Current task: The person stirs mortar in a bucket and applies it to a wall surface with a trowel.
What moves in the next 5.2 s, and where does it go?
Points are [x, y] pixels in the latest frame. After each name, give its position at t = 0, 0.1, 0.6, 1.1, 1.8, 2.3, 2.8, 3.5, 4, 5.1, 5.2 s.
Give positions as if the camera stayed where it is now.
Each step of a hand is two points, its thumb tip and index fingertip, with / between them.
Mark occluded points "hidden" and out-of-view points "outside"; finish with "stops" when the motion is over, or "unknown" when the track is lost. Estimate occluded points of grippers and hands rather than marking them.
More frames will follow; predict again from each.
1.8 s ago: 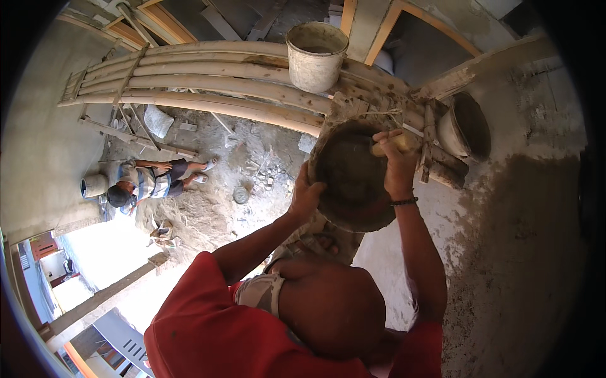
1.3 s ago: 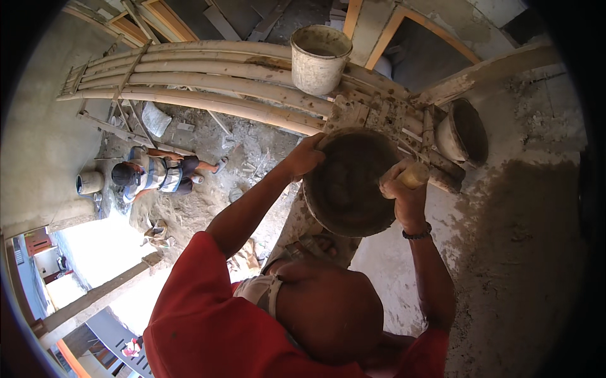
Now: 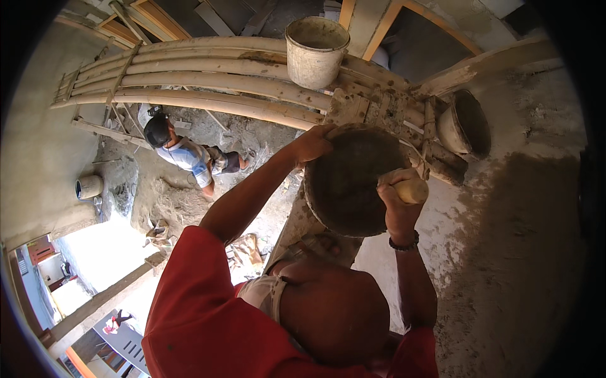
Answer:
wooden-handled trowel: [390, 187] [383, 183] [380, 148] [362, 168] [388, 166] [383, 172] [383, 196] [401, 156] [397, 171] [363, 173] [363, 186]
left hand: [329, 151]/[338, 128] [334, 152]/[345, 131] [325, 205]/[314, 172] [313, 174]/[317, 148] [326, 152]/[336, 121] [322, 175]/[299, 147] [325, 179]/[304, 146] [315, 180]/[290, 148] [321, 209]/[323, 202] [325, 222]/[324, 204] [327, 221]/[327, 203]
right hand: [380, 185]/[390, 185] [369, 179]/[375, 178] [371, 143]/[377, 143] [351, 184]/[356, 178] [378, 170]/[383, 167] [375, 166]/[382, 165] [371, 196]/[379, 193] [394, 139]/[401, 144] [389, 159]/[396, 164] [346, 183]/[353, 181] [348, 200]/[355, 196]

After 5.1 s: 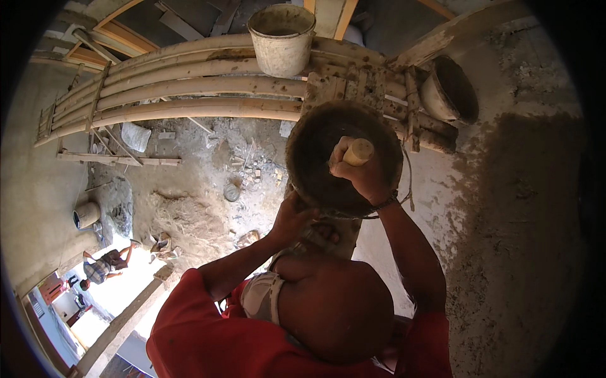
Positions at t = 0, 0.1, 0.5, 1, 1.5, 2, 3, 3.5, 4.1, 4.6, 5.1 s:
wooden-handled trowel: [348, 157] [351, 171] [398, 142] [385, 163] [374, 172] [490, 261] [523, 225] [477, 135] [458, 142] [440, 144] [447, 142]
mortar-caked pale bucket: [450, 91] [450, 91] [450, 91] [450, 91] [450, 91] [451, 92] [474, 120] [465, 126] [472, 125] [475, 125] [464, 101]
left hand: [318, 212]/[315, 194] [320, 211]/[317, 193] [313, 206]/[304, 190] [288, 134]/[273, 113] [432, 89]/[422, 72] [449, 96]/[437, 94] [450, 87]/[452, 79] [440, 102]/[453, 82] [437, 107]/[452, 77] [435, 112]/[455, 76] [427, 88]/[436, 55]
right hand: [332, 170]/[339, 166] [337, 187]/[343, 182] [390, 136]/[399, 140] [380, 153]/[390, 158] [351, 169]/[364, 169] [503, 276]/[508, 265] [527, 271]/[529, 262] [483, 169]/[493, 153] [456, 181]/[454, 162] [439, 190]/[439, 174] [449, 190]/[445, 172]

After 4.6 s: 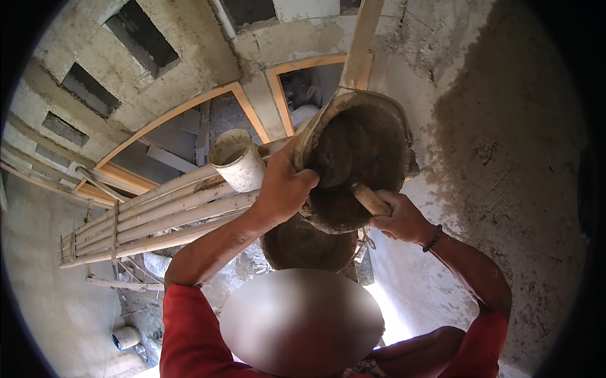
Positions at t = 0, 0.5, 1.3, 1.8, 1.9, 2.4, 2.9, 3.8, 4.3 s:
wooden-handled trowel: [356, 187] [356, 183] [356, 234] [333, 230] [323, 231] [314, 242] [320, 241] [318, 219] [335, 241]
mortar-caked pale bucket: [352, 161] [338, 149] [278, 128] [280, 144] [285, 142] [296, 146] [294, 147] [292, 151] [297, 152]
left hand: [311, 178]/[318, 139] [302, 164]/[305, 132] [261, 132]/[254, 116] [259, 149]/[253, 131] [265, 146]/[260, 127] [275, 150]/[272, 129] [279, 151]/[275, 129] [280, 157]/[274, 136] [287, 160]/[282, 138]
right hand: [372, 222]/[371, 209] [374, 218]/[371, 206] [394, 267]/[389, 257] [363, 241]/[360, 227] [348, 243]/[347, 236] [333, 251]/[340, 252] [336, 246]/[339, 245] [329, 228]/[333, 229] [340, 242]/[359, 249]

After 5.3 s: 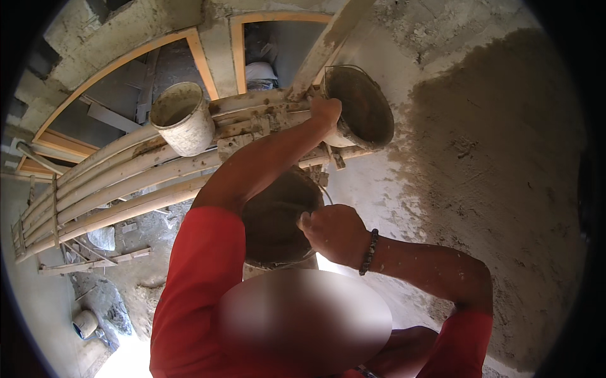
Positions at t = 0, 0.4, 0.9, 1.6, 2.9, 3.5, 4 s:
wooden-handled trowel: [299, 223] [316, 230] [369, 227] [276, 183] [327, 175] [301, 213] hidden
dark mortar bucket with wire handle: [279, 217] [279, 217] [279, 217] [263, 215] [266, 216] [264, 209] [258, 199]
mortar-caked pale bucket: [356, 110] [350, 96] [350, 97] stops
left hand: [333, 106]/[326, 101] [341, 105]/[331, 100] [340, 90]/[331, 90] [253, 263]/[214, 241] [252, 258]/[237, 250] [248, 247]/[228, 229] [232, 231]/[231, 224]
right hand: [312, 230]/[315, 229] [335, 248]/[332, 237] [388, 269]/[394, 242] [296, 196]/[299, 195] [401, 220]/[383, 173] [314, 227]/[310, 219] [288, 200]/[292, 195]

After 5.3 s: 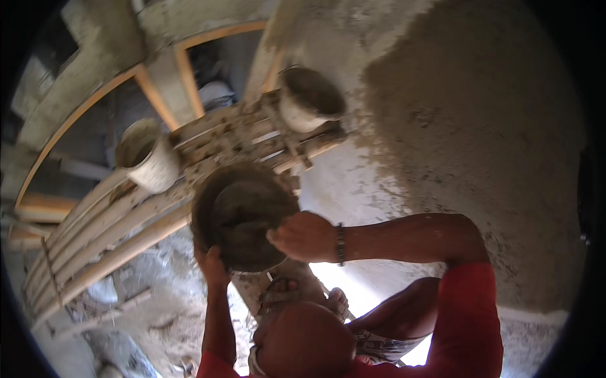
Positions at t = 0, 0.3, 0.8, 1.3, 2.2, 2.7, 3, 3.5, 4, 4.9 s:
wooden-handled trowel: [269, 233] hidden hidden hidden hidden hidden hidden [253, 200] [262, 228] [242, 190]
dark mortar bucket with wire handle: [246, 217] [234, 207] [237, 182] [244, 187] [229, 216] [231, 210] [233, 213] [235, 220] [240, 220] [240, 221]
left hand: [218, 248]/[206, 227] [206, 246]/[198, 233] [212, 251]/[196, 227] [213, 253]/[198, 232] [202, 246]/[196, 236] [202, 244]/[195, 232] [203, 247]/[197, 236] [211, 252]/[199, 231] [214, 251]/[204, 232] [219, 251]/[208, 232]
right hand: [285, 247]/[288, 242] [260, 229]/[261, 222] [245, 205]/[245, 195] [262, 229]/[262, 230] [258, 251]/[257, 242] [258, 219]/[258, 210] [265, 236]/[262, 228] [270, 209]/[275, 207] [280, 232]/[276, 228] [265, 198]/[264, 195]

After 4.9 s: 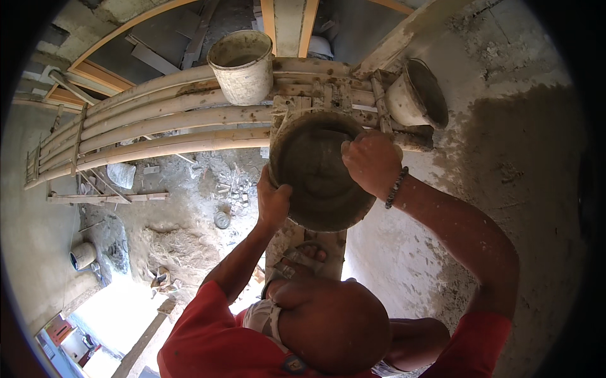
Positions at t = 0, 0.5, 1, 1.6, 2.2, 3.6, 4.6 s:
wooden-handled trowel: [344, 144] [349, 200] [361, 153] [356, 147] [346, 197] [350, 186] [353, 189]
dark mortar bucket with wire handle: [323, 170] [327, 174] [326, 173] [323, 171] [334, 159] [328, 169] [330, 170]
right hand: [361, 164]/[361, 160] [358, 211]/[350, 204] [376, 163]/[373, 157] [360, 170]/[365, 166] [348, 213]/[346, 214] [366, 201]/[355, 188] [361, 200]/[359, 195]

